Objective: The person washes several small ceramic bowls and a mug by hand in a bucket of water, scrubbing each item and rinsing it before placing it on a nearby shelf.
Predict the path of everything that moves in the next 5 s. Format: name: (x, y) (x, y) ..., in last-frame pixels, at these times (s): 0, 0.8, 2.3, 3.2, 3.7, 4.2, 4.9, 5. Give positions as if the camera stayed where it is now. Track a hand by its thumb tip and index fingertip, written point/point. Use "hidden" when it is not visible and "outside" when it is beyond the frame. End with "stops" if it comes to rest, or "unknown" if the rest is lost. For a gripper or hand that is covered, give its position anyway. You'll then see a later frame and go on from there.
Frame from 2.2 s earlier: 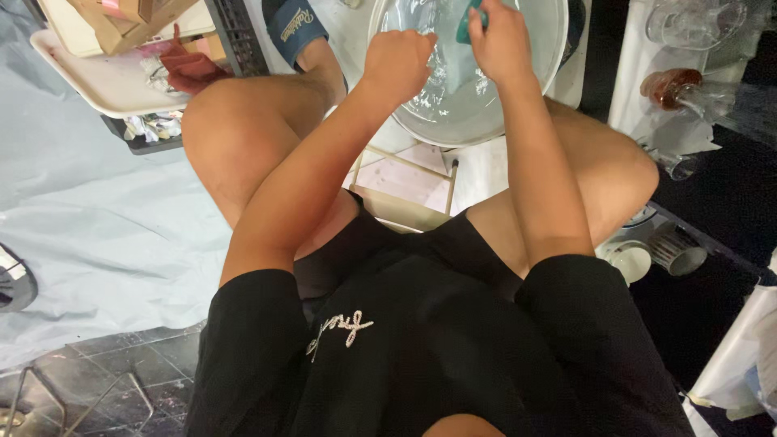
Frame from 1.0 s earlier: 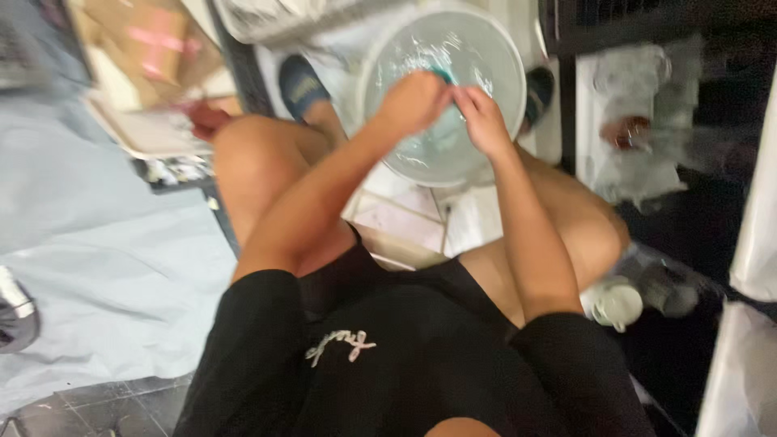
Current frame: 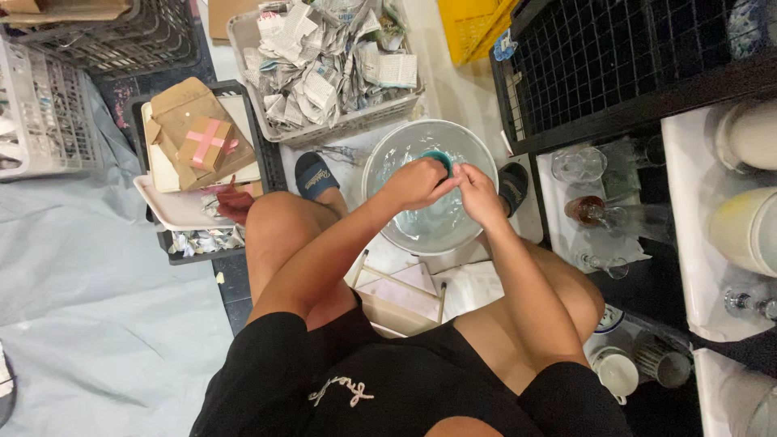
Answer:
teal mug: (438, 165) (444, 173) (446, 193) (433, 182) (426, 177) (442, 176) (453, 200) (457, 202)
left hand: (459, 180)/(435, 185) (441, 197)/(443, 187) (406, 209)/(408, 198) (428, 186)/(428, 174) (458, 188)/(428, 195) (447, 202)/(435, 196) (412, 206)/(415, 190) (414, 204)/(416, 191)
right hand: (456, 168)/(456, 178) (463, 164)/(460, 170) (415, 195)/(421, 199) (445, 193)/(444, 204) (442, 196)/(434, 198) (457, 189)/(453, 198) (448, 205)/(456, 207) (448, 206)/(457, 208)

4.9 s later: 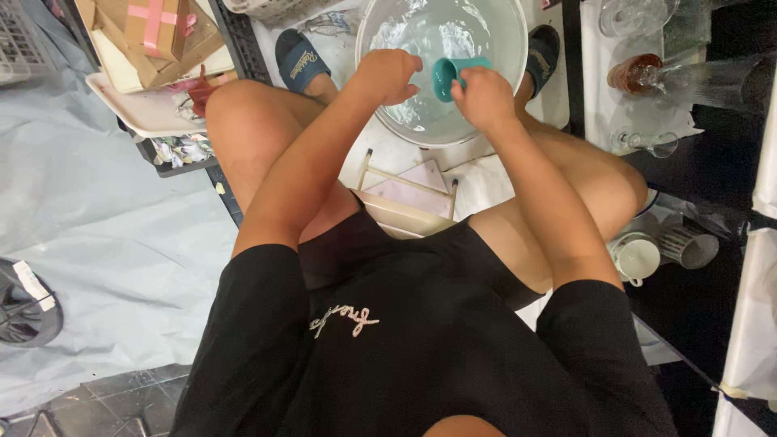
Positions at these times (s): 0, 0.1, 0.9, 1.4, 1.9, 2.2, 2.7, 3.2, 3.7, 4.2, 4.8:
teal mug: (461, 76) (465, 78) (475, 46) (463, 35) (462, 34) (478, 48) (561, 214) (758, 370) outside outside hidden
left hand: (411, 90)/(414, 69) (413, 87)/(415, 70) (426, 77)/(427, 59) (423, 79)/(421, 67) (421, 79)/(414, 74) (448, 77)/(437, 68) (523, 146)/(528, 134) (619, 305)/(641, 308) (647, 337)/(671, 338) (649, 331)/(667, 327) (637, 309)/(647, 311)
right hand: (454, 83)/(465, 86) (455, 86)/(466, 87) (466, 70)/(480, 69) (456, 82)/(463, 81) (463, 76)/(465, 74) (467, 80)/(481, 85) (590, 247)/(571, 259) (747, 423)/(713, 400) outside outside (611, 205)/(612, 208)

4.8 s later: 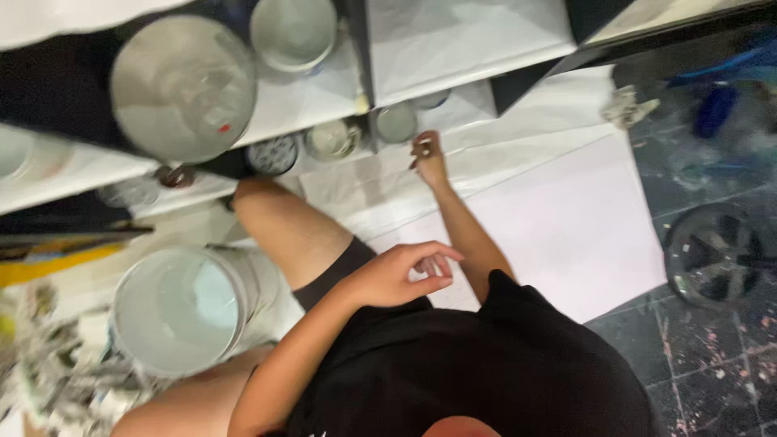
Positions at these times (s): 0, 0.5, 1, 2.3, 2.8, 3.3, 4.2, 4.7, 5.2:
small white bowl with blue pattern: (431, 98) (427, 158) (423, 233) (218, 279) (230, 261) (256, 275) (200, 311) (186, 305) (179, 307)
left hand: (445, 282)/(459, 260) (434, 256)/(439, 224) (380, 288)/(377, 271) (137, 352)/(119, 354) (153, 342)/(135, 350) (153, 344)/(135, 355) (188, 318)/(182, 323) (189, 310)/(169, 304) (170, 309)/(167, 310)
right hand: (417, 140)/(422, 137) (439, 109)/(432, 115) (444, 219)/(446, 227) (222, 267)/(219, 258) (232, 244)/(230, 236) (256, 253)/(255, 248) (206, 280)/(208, 275) (189, 278)/(187, 268) (186, 289)/(189, 282)

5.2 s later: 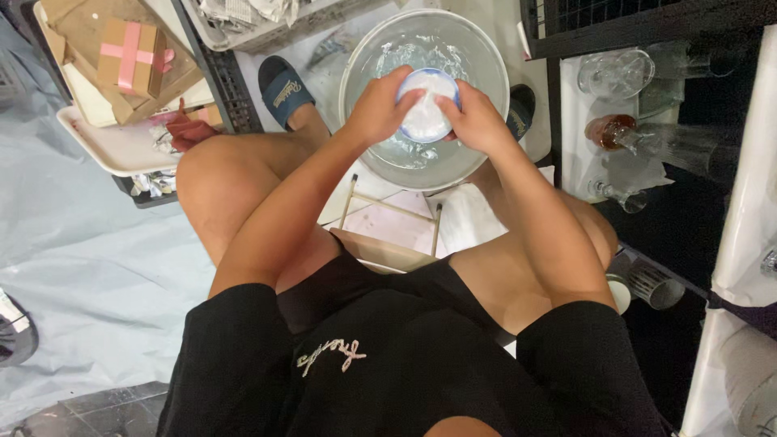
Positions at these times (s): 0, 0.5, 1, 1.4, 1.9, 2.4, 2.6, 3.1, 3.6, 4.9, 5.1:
small white bowl with blue pattern: (427, 106) (426, 103) (433, 95) (428, 88) (427, 87) (417, 119) (419, 116) (415, 113) (421, 109) (430, 79) (420, 75)
left hand: (419, 92)/(411, 83) (421, 104)/(413, 72) (409, 112)/(421, 69) (395, 128)/(402, 87) (403, 127)/(395, 103) (398, 114)/(390, 100) (395, 102)/(386, 92) (408, 110)/(405, 92) (417, 105)/(412, 82) (402, 124)/(403, 78) (400, 129)/(392, 108)
right hand: (438, 101)/(438, 94) (431, 106)/(435, 88) (445, 98)/(440, 66) (454, 90)/(435, 70) (444, 85)/(451, 76) (432, 112)/(430, 107) (436, 108)/(434, 103) (437, 105)/(433, 102) (434, 104)/(429, 105) (453, 79)/(441, 60) (442, 84)/(433, 65)

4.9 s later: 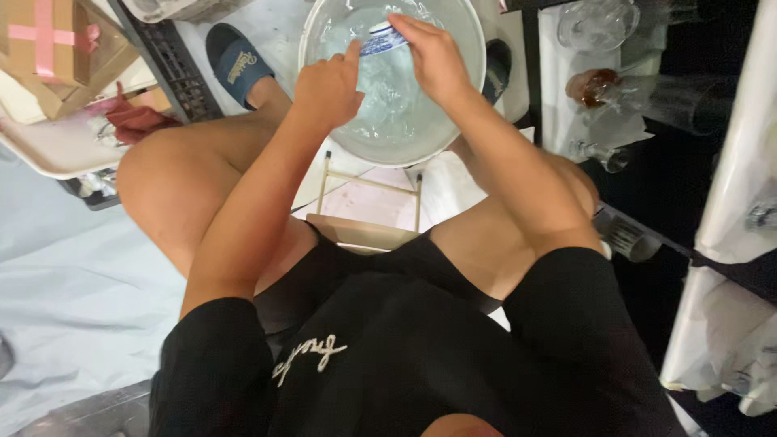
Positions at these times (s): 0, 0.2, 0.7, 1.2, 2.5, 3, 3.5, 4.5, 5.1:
small white bowl with blue pattern: (384, 40) (372, 35) (392, 75) (374, 80) (395, 82) (394, 79) (400, 65) (387, 78) (388, 80)
left hand: (358, 95)/(353, 41) (356, 100)/(344, 76) (361, 96)/(361, 83) (340, 70)/(336, 35) (382, 97)/(378, 54) (382, 93)/(378, 47) (365, 86)/(381, 38) (356, 87)/(352, 64) (348, 71)/(345, 52)
right hand: (410, 39)/(394, 17) (398, 45)/(387, 22) (399, 77)/(398, 66) (394, 75)/(389, 60) (410, 87)/(405, 80) (408, 82)/(403, 82) (414, 67)/(410, 54) (404, 73)/(407, 61) (410, 72)/(408, 57)

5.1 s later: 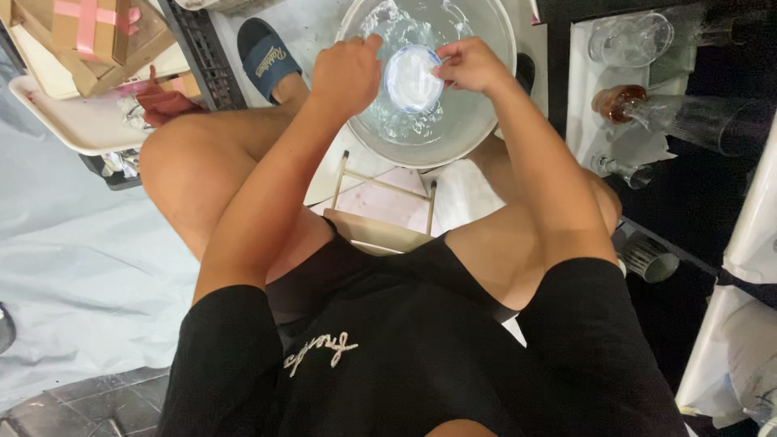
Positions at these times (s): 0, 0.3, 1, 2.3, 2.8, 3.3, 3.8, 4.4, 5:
small white bowl with blue pattern: (414, 79) (410, 75) (407, 67) (416, 55) (416, 54) (421, 40) (431, 51) (420, 91) (406, 75)
left hand: (377, 66)/(376, 47) (397, 81)/(391, 45) (396, 63)/(384, 31) (397, 48)/(402, 29) (407, 71)/(398, 29) (386, 90)/(382, 45) (389, 100)/(386, 81) (379, 82)/(384, 68) (390, 79)/(381, 55)
right hand: (436, 72)/(435, 58) (433, 66)/(429, 51) (424, 60)/(421, 54) (435, 53)/(433, 38) (427, 65)/(439, 29) (451, 44)/(434, 15) (446, 59)/(452, 36) (438, 89)/(434, 80) (422, 74)/(418, 61)

